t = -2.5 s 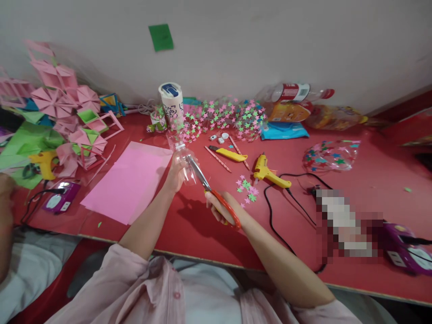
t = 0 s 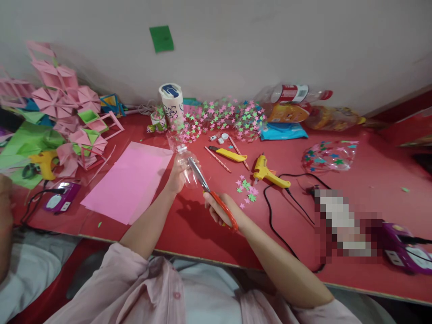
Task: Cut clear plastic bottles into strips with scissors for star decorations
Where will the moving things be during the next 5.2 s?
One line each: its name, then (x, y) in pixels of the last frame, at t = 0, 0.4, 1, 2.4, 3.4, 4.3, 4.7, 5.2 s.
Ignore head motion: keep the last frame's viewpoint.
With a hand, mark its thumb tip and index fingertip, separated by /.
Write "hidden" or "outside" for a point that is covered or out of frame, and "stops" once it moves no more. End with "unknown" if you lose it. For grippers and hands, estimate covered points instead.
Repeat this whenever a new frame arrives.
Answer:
clear plastic bottle top: (187, 165) (189, 165) (191, 168) (175, 153) stops
left hand: (188, 164)/(189, 155) (189, 166)/(189, 154) (194, 169)/(191, 154) (165, 147)/(176, 146) (182, 152)/(182, 147) stops
right hand: (202, 191)/(208, 207) (202, 190)/(211, 206) (204, 188)/(211, 205) (206, 200)/(223, 204) (202, 197)/(214, 206) stops

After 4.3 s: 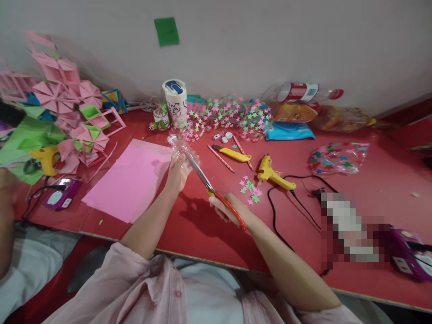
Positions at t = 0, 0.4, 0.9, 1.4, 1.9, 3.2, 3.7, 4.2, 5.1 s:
clear plastic bottle top: (183, 153) (183, 154) (181, 152) (184, 154) (187, 157) (187, 162) stops
left hand: (185, 153)/(184, 148) (186, 153)/(184, 147) (185, 152)/(183, 146) (189, 156)/(186, 146) (196, 162)/(189, 146) (182, 152)/(189, 154) (187, 156)/(191, 152) (188, 157)/(190, 151) unknown

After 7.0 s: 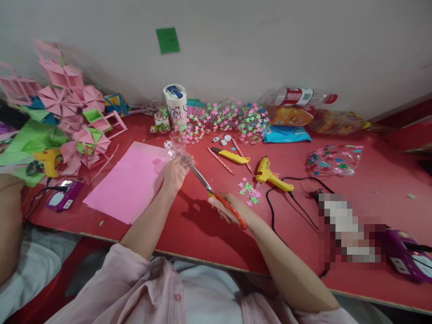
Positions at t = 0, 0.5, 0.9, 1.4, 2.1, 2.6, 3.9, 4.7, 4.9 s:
clear plastic bottle top: (179, 156) (181, 156) (181, 156) (181, 156) (182, 157) (181, 157) (184, 159) (187, 161) (188, 161)
left hand: (180, 155)/(181, 153) (183, 156)/(184, 155) (185, 158)/(185, 156) (186, 157)/(185, 156) (185, 157)/(185, 156) (186, 158)/(185, 156) (191, 160)/(185, 154) (198, 163)/(191, 155) (198, 163)/(189, 152)

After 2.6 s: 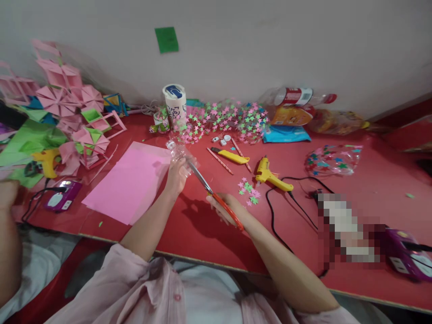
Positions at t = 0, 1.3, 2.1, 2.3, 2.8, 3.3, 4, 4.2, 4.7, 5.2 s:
clear plastic bottle top: (181, 157) (183, 159) (187, 161) (187, 161) (187, 162) (189, 162) stops
left hand: (186, 158)/(185, 156) (190, 161)/(184, 154) (198, 163)/(190, 155) (198, 163)/(189, 152) (198, 163)/(189, 153) (199, 167)/(191, 157) (201, 169)/(192, 158) stops

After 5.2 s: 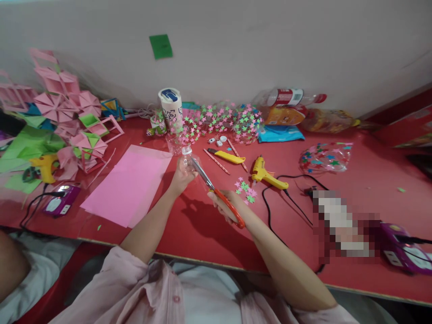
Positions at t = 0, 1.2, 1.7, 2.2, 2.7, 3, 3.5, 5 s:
clear plastic bottle top: (189, 163) (188, 164) (186, 163) (185, 164) (176, 160) stops
left hand: (198, 172)/(190, 160) (186, 165)/(189, 159) (184, 166)/(186, 159) (185, 166)/(187, 160) (173, 154)/(175, 156) (175, 154)/(178, 156) (183, 161)/(180, 159) (182, 158)/(178, 158)
right hand: (204, 191)/(216, 204) (203, 189)/(214, 199) (203, 191)/(218, 200) (202, 191)/(216, 200) (204, 199)/(224, 205) (203, 196)/(217, 205) (201, 197)/(213, 206) (199, 201)/(212, 209)

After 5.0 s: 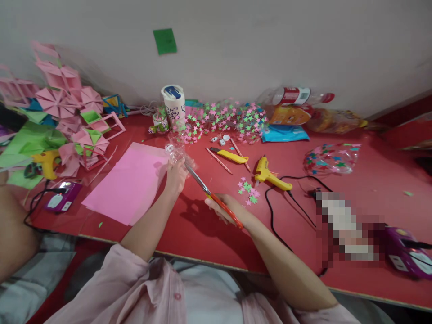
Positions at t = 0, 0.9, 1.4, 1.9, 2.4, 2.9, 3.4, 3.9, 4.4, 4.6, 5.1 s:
clear plastic bottle top: (179, 157) (178, 159) (179, 159) (182, 161) (182, 162) (186, 163) (187, 164) (190, 165) stops
left hand: (185, 157)/(180, 157) (185, 158)/(179, 152) (187, 158)/(175, 148) (192, 160)/(183, 151) (190, 160)/(182, 152) (195, 162)/(186, 153) (197, 164)/(188, 156) (199, 167)/(190, 157) (199, 168)/(190, 158) (199, 168)/(189, 155) (201, 171)/(192, 155)
right hand: (201, 201)/(214, 209) (200, 200)/(214, 208) (200, 198)/(214, 208) (202, 196)/(211, 207) (200, 196)/(213, 207) (202, 194)/(214, 206) (204, 191)/(212, 205) (205, 191)/(213, 204) (204, 191)/(215, 204) (205, 191)/(215, 204) (208, 190)/(216, 204)

